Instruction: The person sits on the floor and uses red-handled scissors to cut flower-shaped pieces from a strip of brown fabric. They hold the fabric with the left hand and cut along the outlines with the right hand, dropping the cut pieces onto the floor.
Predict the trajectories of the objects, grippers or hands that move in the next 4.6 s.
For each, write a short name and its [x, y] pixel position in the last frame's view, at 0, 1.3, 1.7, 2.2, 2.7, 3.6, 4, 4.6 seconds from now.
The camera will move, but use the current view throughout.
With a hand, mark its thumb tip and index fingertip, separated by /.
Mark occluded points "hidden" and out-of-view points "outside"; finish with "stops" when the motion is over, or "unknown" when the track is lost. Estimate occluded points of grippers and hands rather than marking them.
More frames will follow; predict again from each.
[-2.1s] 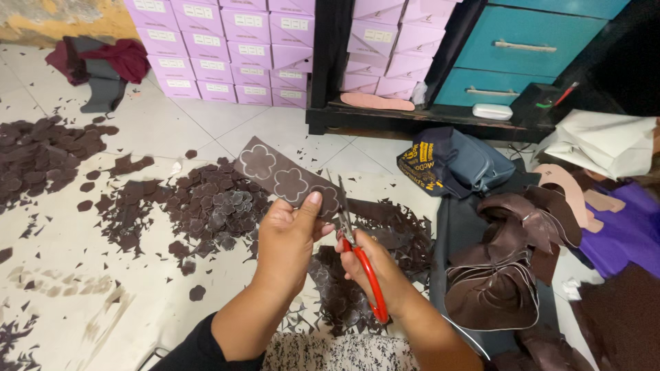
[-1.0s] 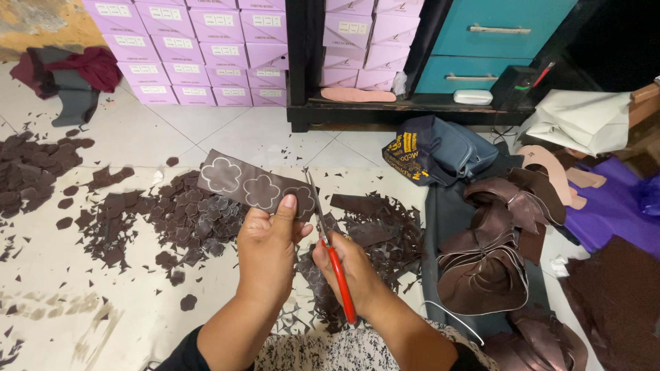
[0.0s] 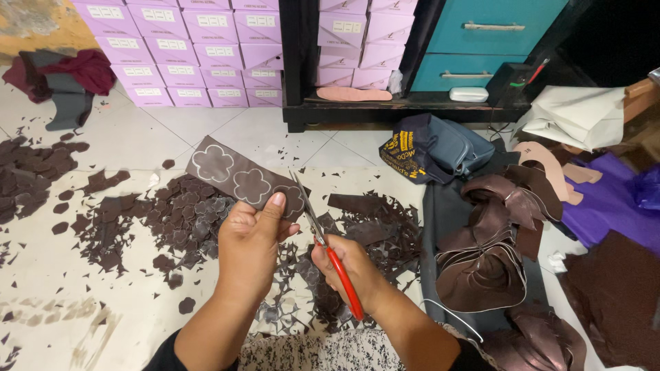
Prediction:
left hand: [278, 196]/[284, 200] [283, 205]/[279, 186] [281, 206]/[277, 189] [293, 209]/[286, 189] [298, 207]/[293, 205] [295, 205]/[287, 199] [297, 205]/[288, 198] [289, 202]/[279, 184]

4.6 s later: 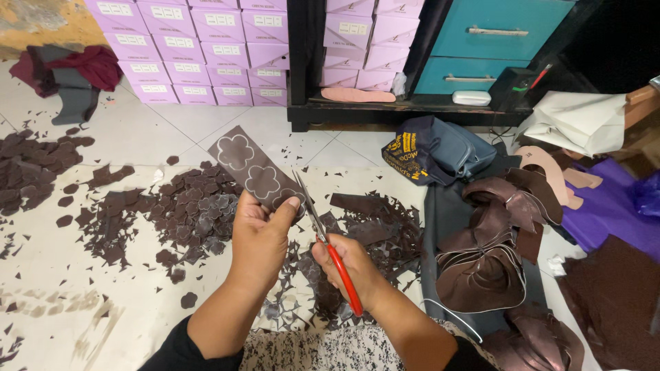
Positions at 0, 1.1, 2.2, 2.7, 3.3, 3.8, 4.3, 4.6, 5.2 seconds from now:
left hand: [294, 198]/[284, 181] [291, 204]/[281, 178] [287, 200]/[280, 182] [295, 205]/[288, 186] [295, 207]/[289, 192] [300, 204]/[294, 196] [304, 204]/[297, 196] stops
right hand: [316, 245]/[316, 260] [316, 247]/[322, 266] [313, 249]/[327, 267] [319, 250]/[326, 264] [318, 254]/[329, 265] [317, 244]/[319, 257] stops

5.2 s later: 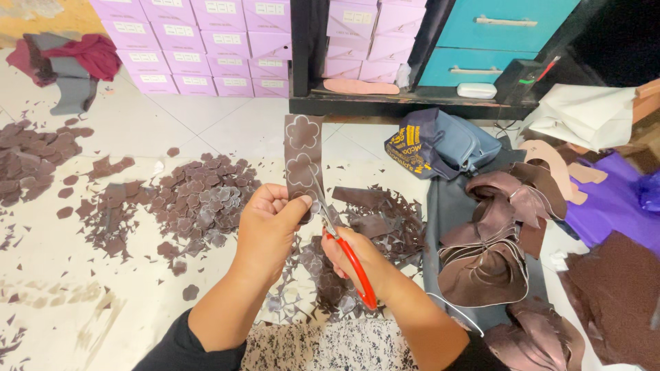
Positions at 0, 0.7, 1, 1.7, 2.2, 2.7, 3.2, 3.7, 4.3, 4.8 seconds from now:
left hand: [306, 198]/[299, 194] [300, 200]/[293, 192] [300, 196]/[291, 191] [310, 194]/[317, 197] [312, 193]/[314, 199] [309, 184]/[314, 184] [310, 186]/[315, 185] [302, 185]/[308, 183] [305, 186]/[309, 186] [310, 189]/[310, 195]
right hand: [326, 242]/[325, 252] [325, 242]/[328, 257] [323, 243]/[331, 260] [325, 233]/[328, 244] [331, 232]/[330, 245] [331, 230]/[332, 244] [329, 230]/[330, 242] [326, 234]/[331, 250] [329, 228]/[332, 250] [332, 230]/[332, 246]

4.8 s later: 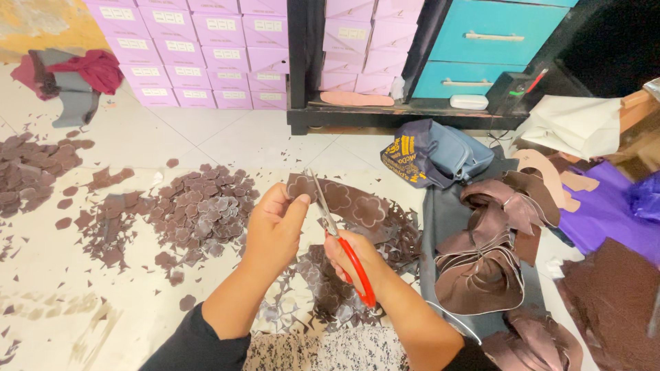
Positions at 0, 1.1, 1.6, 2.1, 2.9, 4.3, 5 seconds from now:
left hand: [307, 197]/[307, 204] [293, 198]/[293, 209] [298, 200]/[304, 200] [299, 197]/[303, 199] [303, 198]/[303, 197] [310, 205]/[312, 205] [312, 205]/[314, 204]
right hand: [329, 238]/[328, 254] [324, 246]/[332, 262] [326, 251]/[333, 266] [324, 250]/[329, 264] [327, 249]/[331, 264] [326, 240]/[328, 256] [331, 249]/[328, 258]

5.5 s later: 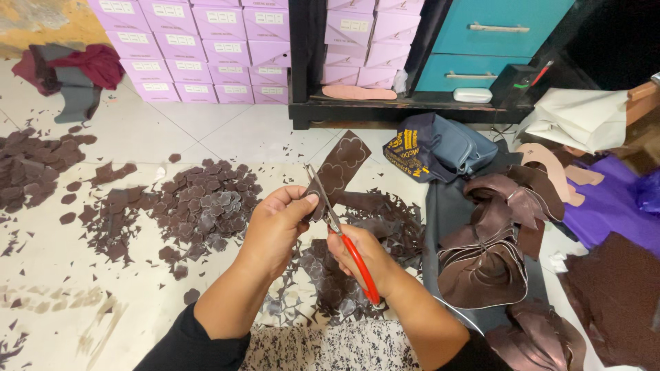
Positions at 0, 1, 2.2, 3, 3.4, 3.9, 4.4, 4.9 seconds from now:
left hand: [313, 197]/[315, 197] [310, 203]/[311, 206] [313, 195]/[313, 202] [299, 186]/[304, 189] [320, 191]/[326, 189] [313, 192]/[319, 195] stops
right hand: [326, 237]/[331, 251] [330, 244]/[338, 254] [331, 234]/[321, 239] [323, 238]/[328, 255] [336, 229]/[332, 247] [333, 232]/[329, 252] stops

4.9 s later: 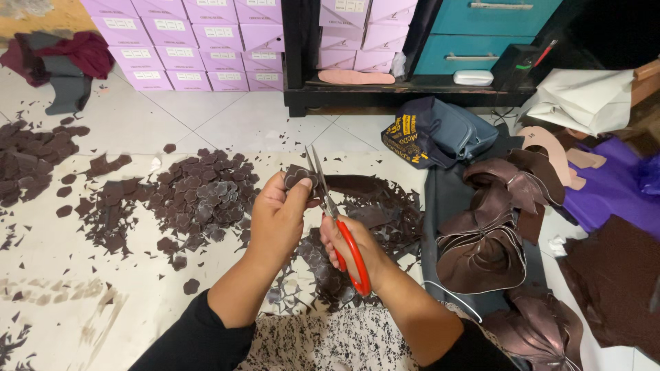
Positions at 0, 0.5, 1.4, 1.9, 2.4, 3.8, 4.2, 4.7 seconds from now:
left hand: [305, 181]/[311, 184] [302, 181]/[307, 183] [309, 184]/[312, 185] [306, 186]/[312, 187] [309, 185]/[314, 187] [317, 182]/[319, 175] [321, 181]/[320, 177] [315, 175]/[321, 174]

